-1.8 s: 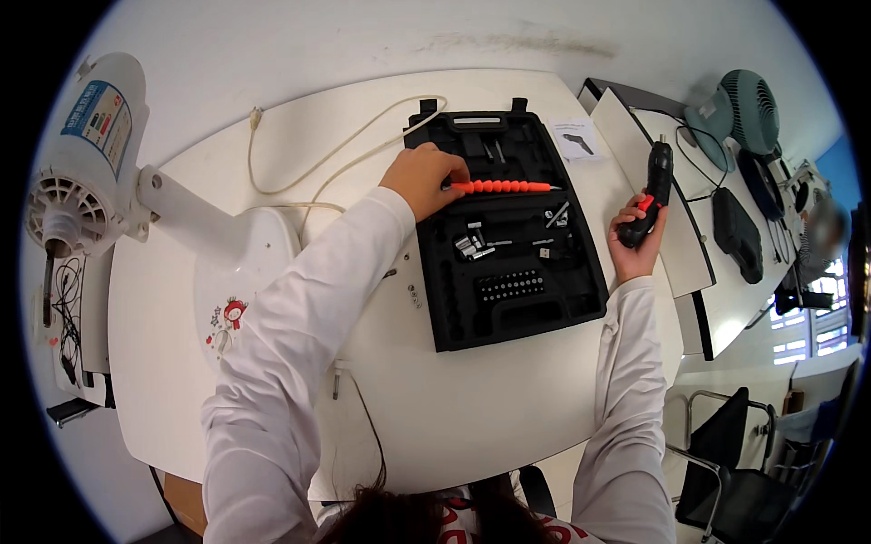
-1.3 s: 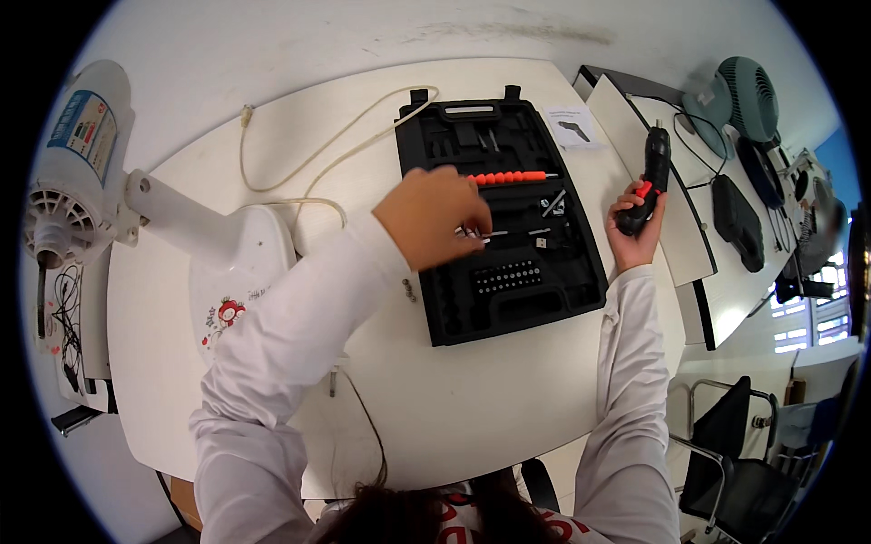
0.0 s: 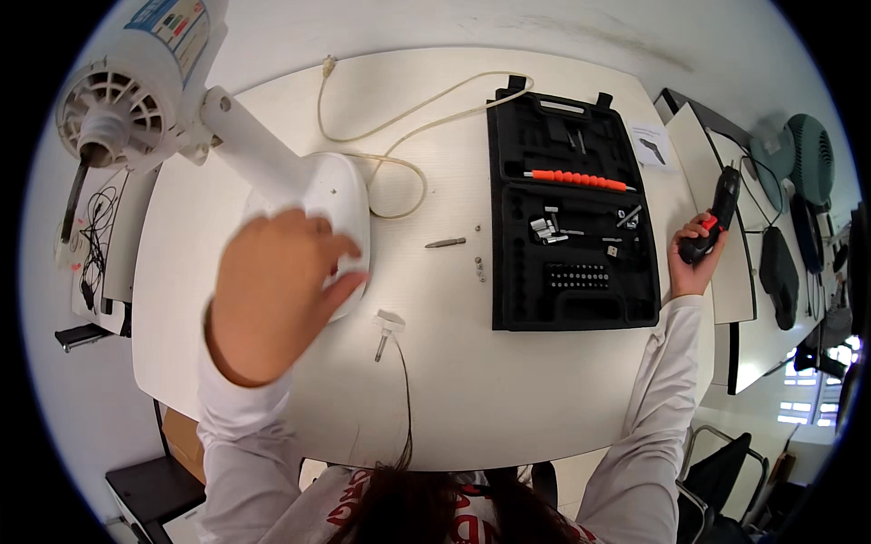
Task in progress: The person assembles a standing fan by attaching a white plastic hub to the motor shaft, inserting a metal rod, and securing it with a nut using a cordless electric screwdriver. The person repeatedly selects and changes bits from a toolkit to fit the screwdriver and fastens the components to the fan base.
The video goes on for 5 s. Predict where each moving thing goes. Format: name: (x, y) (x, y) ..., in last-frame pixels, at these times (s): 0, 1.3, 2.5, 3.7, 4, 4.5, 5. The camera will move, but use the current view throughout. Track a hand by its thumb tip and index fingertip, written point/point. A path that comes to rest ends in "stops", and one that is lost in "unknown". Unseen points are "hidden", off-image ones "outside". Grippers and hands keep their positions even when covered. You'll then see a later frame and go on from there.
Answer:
black and red cordless screwdriver: (719, 215) (724, 222) (725, 224) (725, 222) (726, 214) (677, 230) (625, 237)
metal bolt with white plastic wing knob: (386, 329) (393, 323) (400, 334) hidden hidden (453, 316) (455, 273)
left hand: (349, 283)/(352, 259) (393, 339)/(394, 305) (398, 341)/(386, 326) (458, 296)/(452, 285) (460, 294)/(451, 280) (457, 293)/(452, 279) (452, 279)/(437, 258)
right hand: (726, 231)/(711, 210) (730, 237)/(718, 221) (731, 242)/(718, 225) (730, 241)/(715, 220) (733, 236)/(714, 212) (699, 243)/(671, 237) (655, 239)/(647, 225)

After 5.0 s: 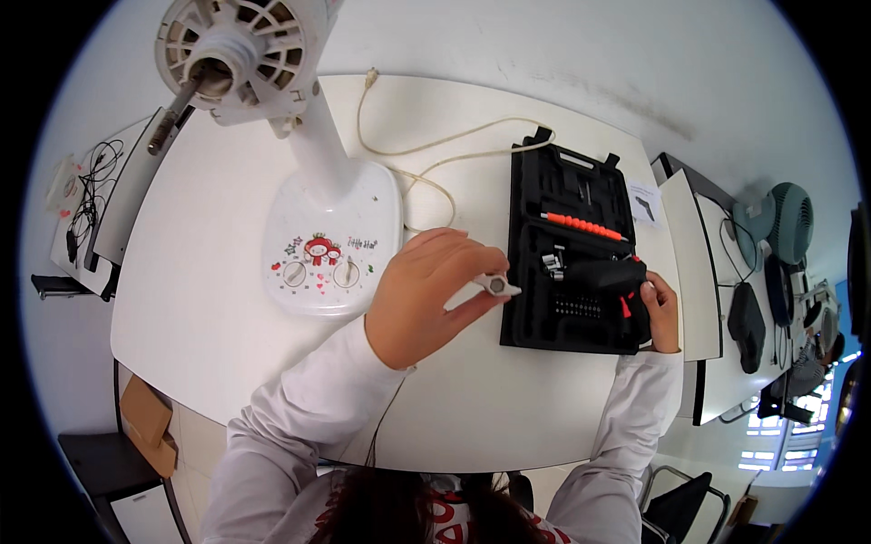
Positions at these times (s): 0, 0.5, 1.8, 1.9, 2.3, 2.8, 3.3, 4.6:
metal bolt with white plastic wing knob: (498, 287) (480, 288) (359, 84) (354, 86) (340, 90) (339, 84) (336, 103) (344, 96)
white fan motor head with blue label: (245, 52) (245, 52) (257, 25) (257, 20) (244, 25) (236, 28) (245, 36) (244, 40)
left hand: (493, 292)/(491, 271) (477, 301)/(468, 249) (296, 154)/(271, 116) (295, 147)/(266, 111) (284, 148)/(242, 99) (269, 157)/(244, 104) (274, 160)/(257, 126) (278, 158)/(257, 121)
right hand: (642, 284)/(635, 272) (584, 291)/(607, 232) (363, 95)/(359, 79) (358, 98)/(354, 82) (347, 105)/(345, 89) (340, 101)/(343, 81) (343, 98)/(324, 95) (354, 81)/(350, 93)

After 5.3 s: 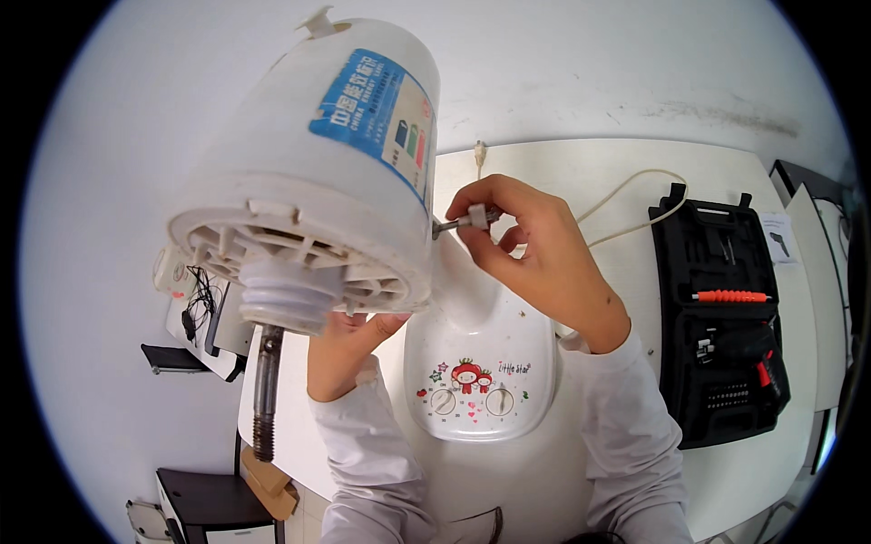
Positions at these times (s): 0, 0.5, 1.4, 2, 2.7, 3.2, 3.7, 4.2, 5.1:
black and red cordless screwdriver: (754, 350) (754, 350) (754, 350) (753, 345) (819, 368) (820, 362) (824, 362) (819, 359) (783, 386)
metal bolt with white plastic wing knob: (470, 219) (545, 375) (447, 462) (589, 453) (609, 408) hidden hidden hidden hidden
long silver bit holder: hidden hidden hidden hidden hidden hidden (711, 352) (722, 349) (740, 377)
left hand: (404, 308)/(380, 256) (503, 405)/(488, 368) (476, 441)/(478, 425) (588, 460)/(600, 434) (605, 412)/(607, 381) (702, 355)/(705, 345) (699, 357)/(706, 347) (713, 346)/(716, 338) (720, 383)/(732, 373)
right hand: (470, 232)/(463, 216) (555, 380)/(533, 367) (525, 488)/(505, 455) (754, 386)/(777, 335) (808, 410)/(803, 359) (817, 407)/(802, 359) (817, 402)/(806, 360) (813, 400)/(809, 360) (799, 419)/(792, 373)

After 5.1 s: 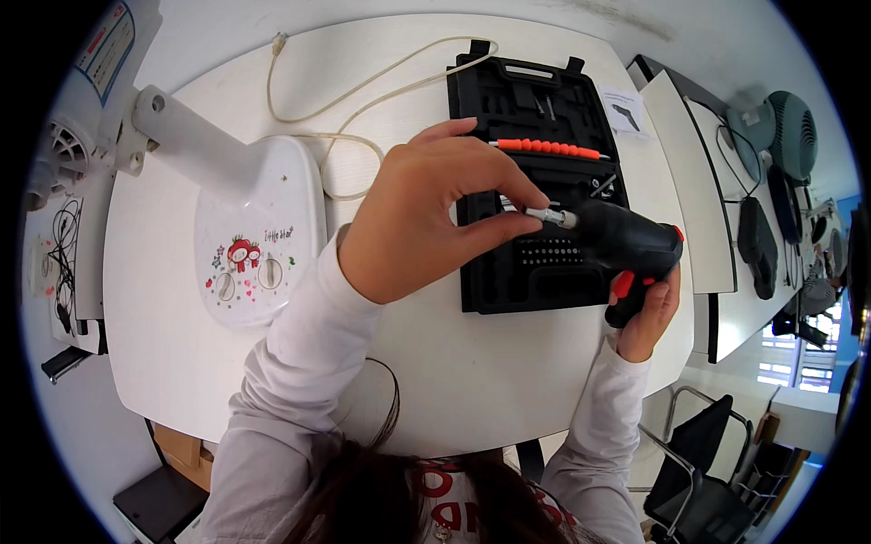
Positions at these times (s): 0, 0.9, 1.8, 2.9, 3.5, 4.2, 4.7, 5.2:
black and red cordless screwdriver: (634, 248) (631, 262) (628, 261) (635, 266) (623, 244) stops
long silver bit holder: (544, 215) (551, 240) (569, 249) (577, 263) (533, 203) (527, 187) (529, 207) (531, 201)
left hand: (517, 224)/(526, 207) (539, 256)/(550, 236) (558, 269)/(567, 247) (558, 271)/(576, 259) (513, 213)/(521, 200) (503, 202)/(511, 186) (505, 219)/(510, 206) (508, 217)/(515, 201)
right hand: (668, 288)/(648, 239) (677, 297)/(641, 238) (673, 280)/(631, 237) (676, 287)/(634, 249) (663, 279)/(641, 238) (671, 277)/(655, 241) (664, 274)/(642, 238) (671, 275)/(647, 238)

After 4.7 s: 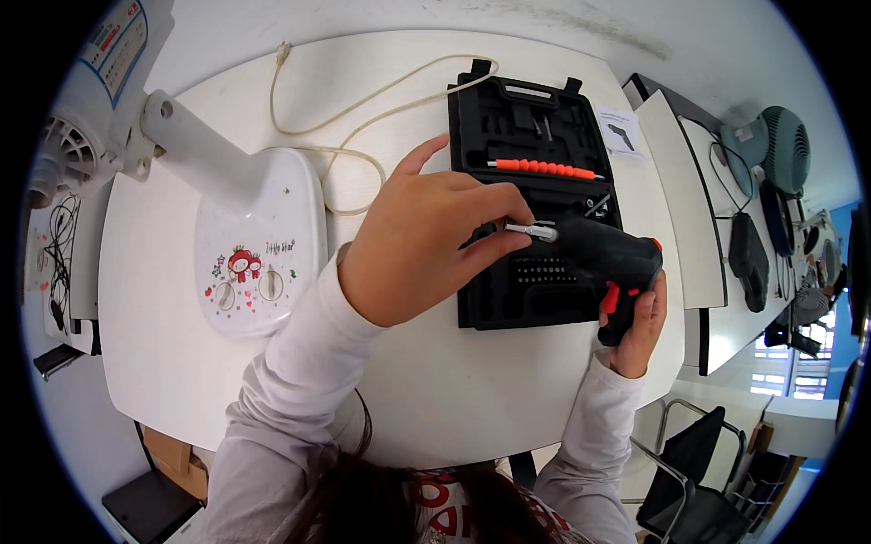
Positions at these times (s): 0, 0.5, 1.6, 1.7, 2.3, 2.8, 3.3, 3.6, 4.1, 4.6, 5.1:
black and red cordless screwdriver: (616, 261) (622, 260) (657, 247) (658, 249) (658, 249) (630, 274) (615, 275) (611, 277) (610, 287) (617, 275) (622, 275)
long silver bit holder: (531, 231) (532, 225) (540, 223) (551, 225) stops
short dark socket adapter bit: hidden hidden hidden hidden hidden (535, 224) (541, 253) (541, 264) (544, 275) (557, 250) (551, 246)
left hand: (504, 239)/(509, 227) (507, 237)/(514, 221) (532, 229)/(530, 209) (518, 219)/(519, 206) (513, 211)/(519, 207) (512, 230)/(524, 207) (531, 274)/(537, 247) (529, 281)/(534, 258) (531, 284)/(535, 261) (530, 264)/(542, 242) (527, 262)/(536, 240)
right hand: (656, 291)/(635, 257) (662, 292)/(640, 256) (682, 278)/(665, 250) (683, 280)/(666, 252) (687, 278)/(662, 256) (672, 309)/(646, 260) (658, 306)/(630, 255) (655, 305)/(624, 253) (654, 313)/(627, 259) (660, 307)/(631, 260) (662, 310)/(640, 260)

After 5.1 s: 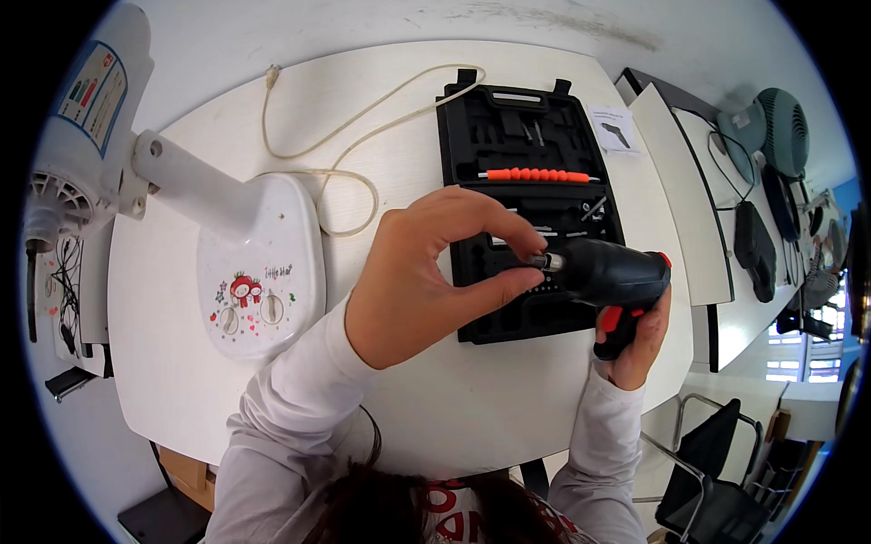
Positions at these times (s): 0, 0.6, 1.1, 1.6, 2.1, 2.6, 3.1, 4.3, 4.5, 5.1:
black and red cordless screwdriver: (621, 280) (659, 246) (653, 250) (656, 250) (656, 249) (631, 274) (612, 274) (624, 271) (614, 286) (611, 300)
short dark socket adapter bit: (539, 260) (621, 172) (605, 179) (610, 177) (612, 176) (547, 239) (517, 241) (538, 234) (520, 265) (511, 275)
chrome hex socket: hidden (497, 240) (502, 235) (507, 231) (511, 231) (493, 225) (497, 240) (484, 249) (495, 254) (490, 271)
left hand: (516, 277)/(523, 255) (482, 247)/(486, 230) (495, 235)/(502, 215) (504, 239)/(509, 217) (517, 234)/(529, 221) (487, 228)/(502, 209) (481, 252)/(505, 225) (482, 268)/(481, 237) (487, 274)/(488, 239) (486, 301)/(480, 258)
right hand: (662, 315)/(639, 262) (686, 283)/(662, 259) (681, 285)/(659, 256) (684, 285)/(660, 259) (686, 286)/(661, 260) (671, 318)/(654, 266) (652, 318)/(643, 269) (663, 319)/(652, 265) (660, 329)/(648, 268) (644, 346)/(660, 283)

